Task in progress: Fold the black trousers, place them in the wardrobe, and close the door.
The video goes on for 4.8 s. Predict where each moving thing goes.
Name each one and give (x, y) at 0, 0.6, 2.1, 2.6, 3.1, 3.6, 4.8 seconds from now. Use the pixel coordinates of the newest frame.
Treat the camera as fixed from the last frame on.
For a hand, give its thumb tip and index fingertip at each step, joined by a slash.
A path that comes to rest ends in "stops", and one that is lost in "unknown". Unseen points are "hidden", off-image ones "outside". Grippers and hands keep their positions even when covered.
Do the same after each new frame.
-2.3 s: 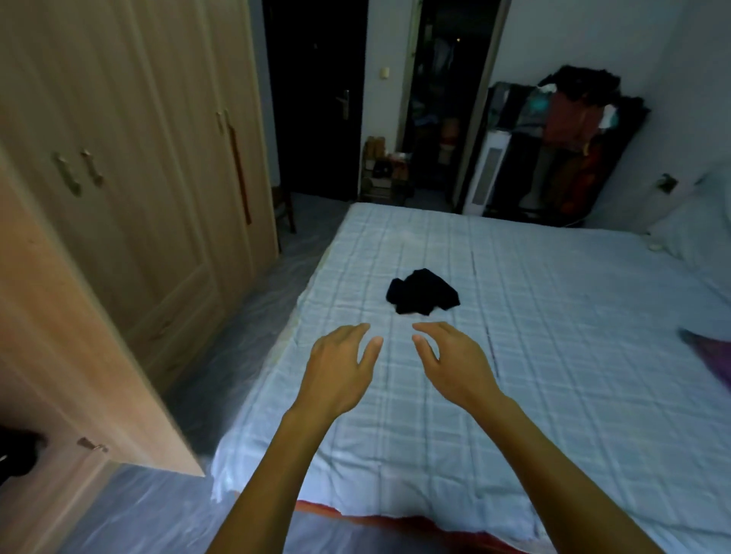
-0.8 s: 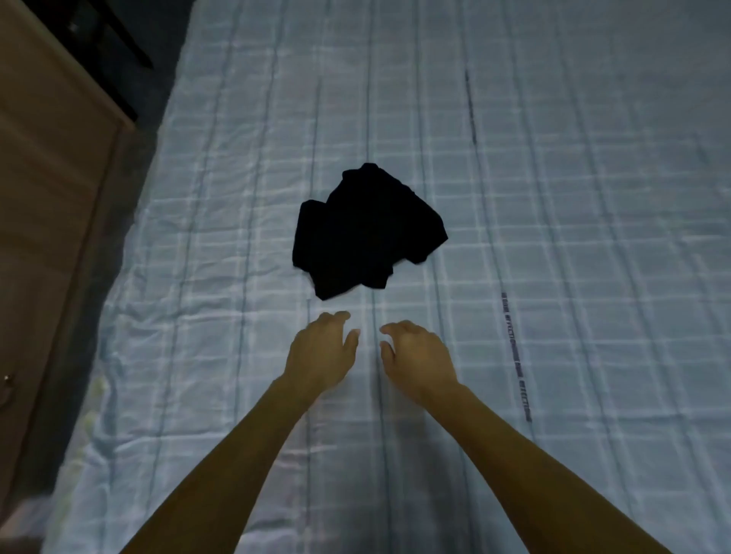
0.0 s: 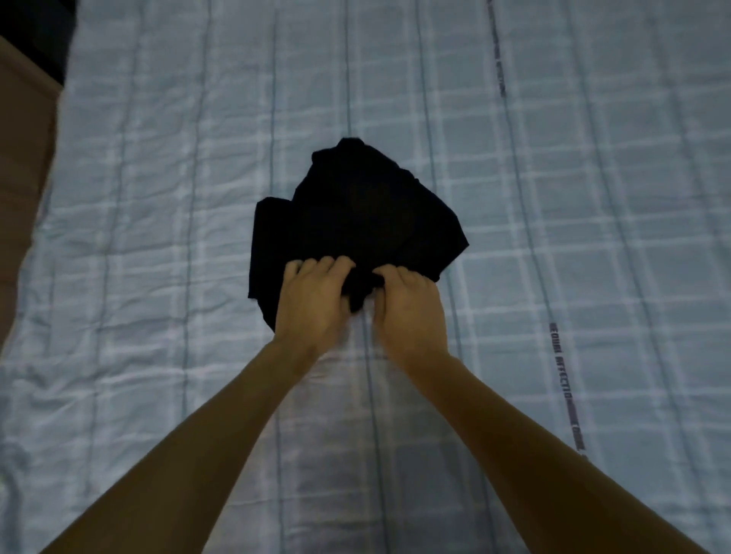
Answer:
black trousers: (356, 223) (361, 434) (432, 394) (437, 408) (462, 408) hidden hidden
left hand: (344, 282)/(348, 279) outside (356, 292)/(356, 218) (336, 352)/(343, 333) (346, 390)/(342, 345) unknown
right hand: (381, 290)/(373, 283) (479, 507)/(472, 479) (443, 270)/(437, 269) (411, 285)/(429, 293) (451, 295)/(450, 306) unknown

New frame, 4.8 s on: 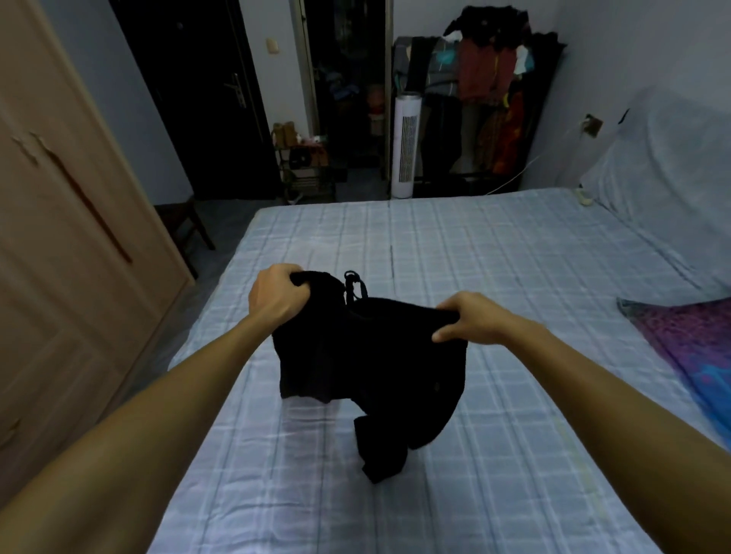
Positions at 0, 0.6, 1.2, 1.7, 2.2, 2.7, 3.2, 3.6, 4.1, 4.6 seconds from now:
black trousers: (379, 360) (374, 234) (365, 231) (383, 399) (372, 470) (372, 480) (371, 480) (371, 480) (371, 480) (412, 418)
left hand: (301, 283)/(305, 290) (314, 137)/(312, 137) (304, 184)/(308, 182) (318, 409)/(321, 417) outside/(307, 549) outside (354, 473)/(351, 460) (327, 406)/(321, 397) (362, 346)/(356, 340) (400, 310)/(397, 310)
right hand: (433, 339)/(435, 328) (416, 132)/(420, 131) (425, 178)/(422, 178) (447, 393)/(441, 388) outside outside (395, 488)/(391, 481) (367, 412)/(366, 405) (396, 357)/(406, 350) (401, 341)/(406, 340)

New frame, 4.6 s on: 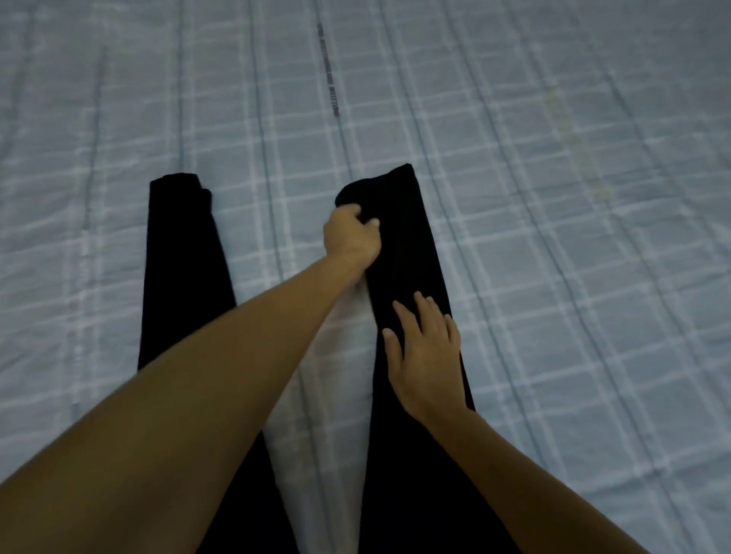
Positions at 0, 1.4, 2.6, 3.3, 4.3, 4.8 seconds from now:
black trousers: (417, 440) (351, 542) outside outside (302, 447) (271, 416)
left hand: (372, 220)/(362, 215) outside outside outside (293, 355)/(275, 314) (211, 289)/(235, 295)
right hand: (390, 325)/(398, 304) outside outside outside (294, 296)/(339, 279) (221, 193)/(244, 158)

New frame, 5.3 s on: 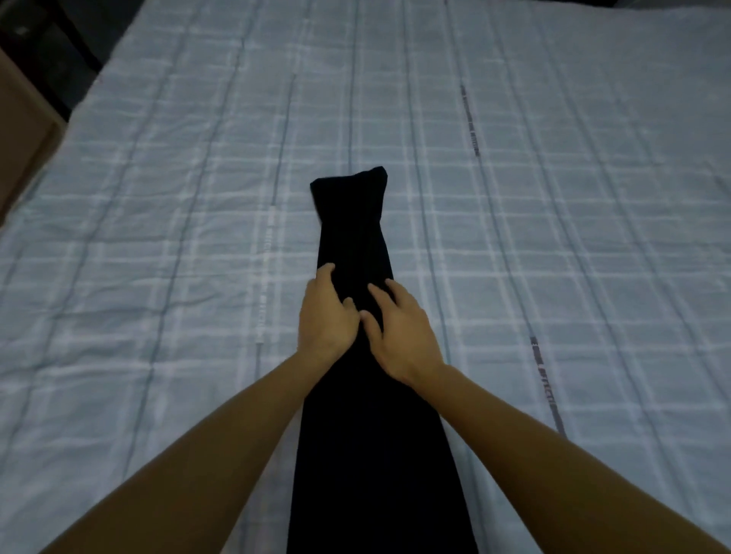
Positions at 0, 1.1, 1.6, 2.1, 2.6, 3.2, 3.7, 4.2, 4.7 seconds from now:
black trousers: (371, 411) outside outside outside outside outside outside outside outside
left hand: (345, 295)/(330, 264) outside outside outside outside outside outside outside outside
right hand: (364, 311)/(373, 285) outside outside outside outside outside outside outside outside

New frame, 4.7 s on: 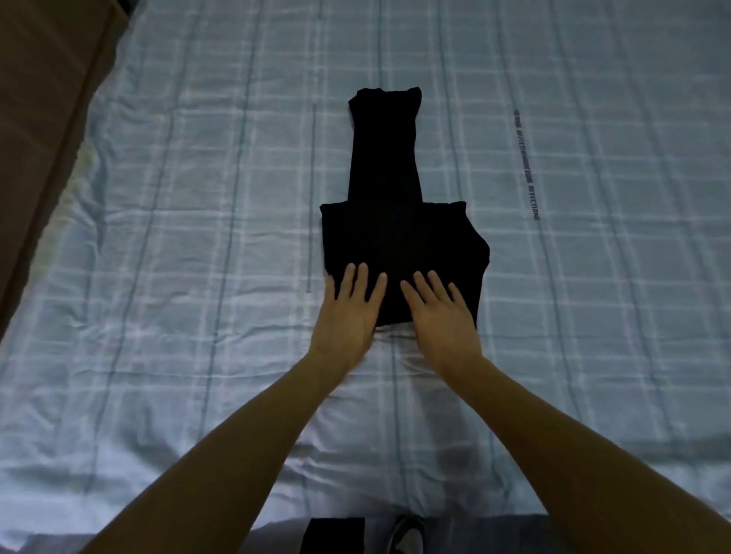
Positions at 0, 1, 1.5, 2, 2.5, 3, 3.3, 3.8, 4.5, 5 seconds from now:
black trousers: (394, 228) (396, 202) (394, 208) (396, 194) (286, 67) hidden hidden hidden hidden hidden
left hand: (367, 324)/(378, 268) (368, 234)/(373, 198) (395, 283)/(380, 219) (359, 252)/(372, 218) (246, 180)/(229, 59) unknown
right hand: (426, 325)/(413, 284) (413, 225)/(410, 181) (383, 288)/(404, 215) (411, 235)/(404, 193) (341, 133)/(300, 31) unknown

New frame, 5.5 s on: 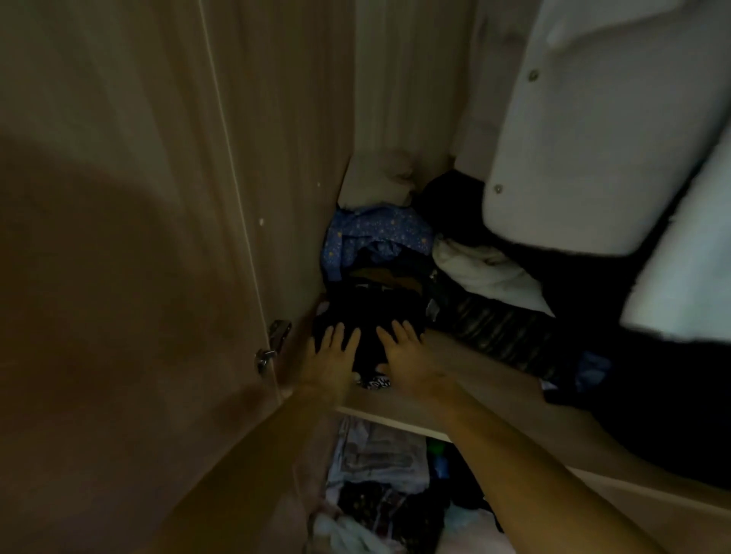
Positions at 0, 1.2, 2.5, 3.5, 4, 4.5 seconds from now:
wooden wardrobe door, left-hinged: (120, 274) (120, 274) (229, 214) (360, 224) (373, 209) (365, 241)
left hand: (358, 369)/(356, 321) outside unknown
right hand: (378, 363)/(379, 321) outside/(338, 493) unknown

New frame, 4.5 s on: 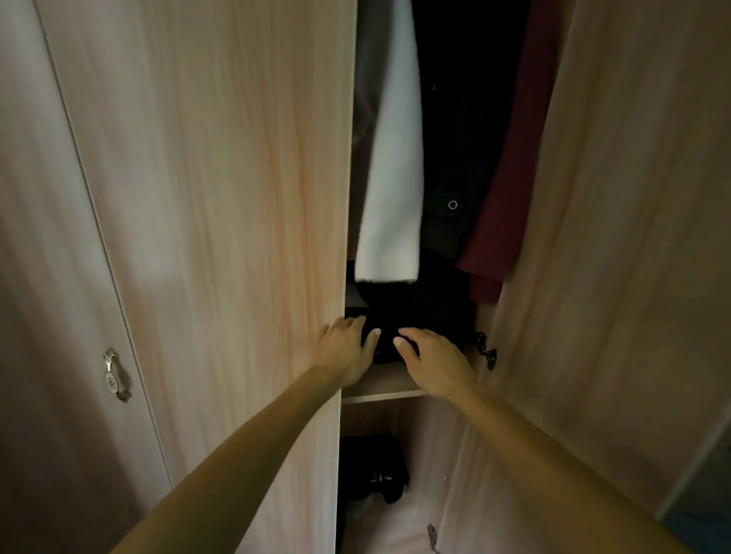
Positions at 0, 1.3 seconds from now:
wooden wardrobe door, right-hinged: (617, 274) (667, 303)
left hand: (376, 328)/(362, 312) (714, 423)/(651, 404)
right hand: (397, 336)/(399, 325) (695, 418)/(710, 416)

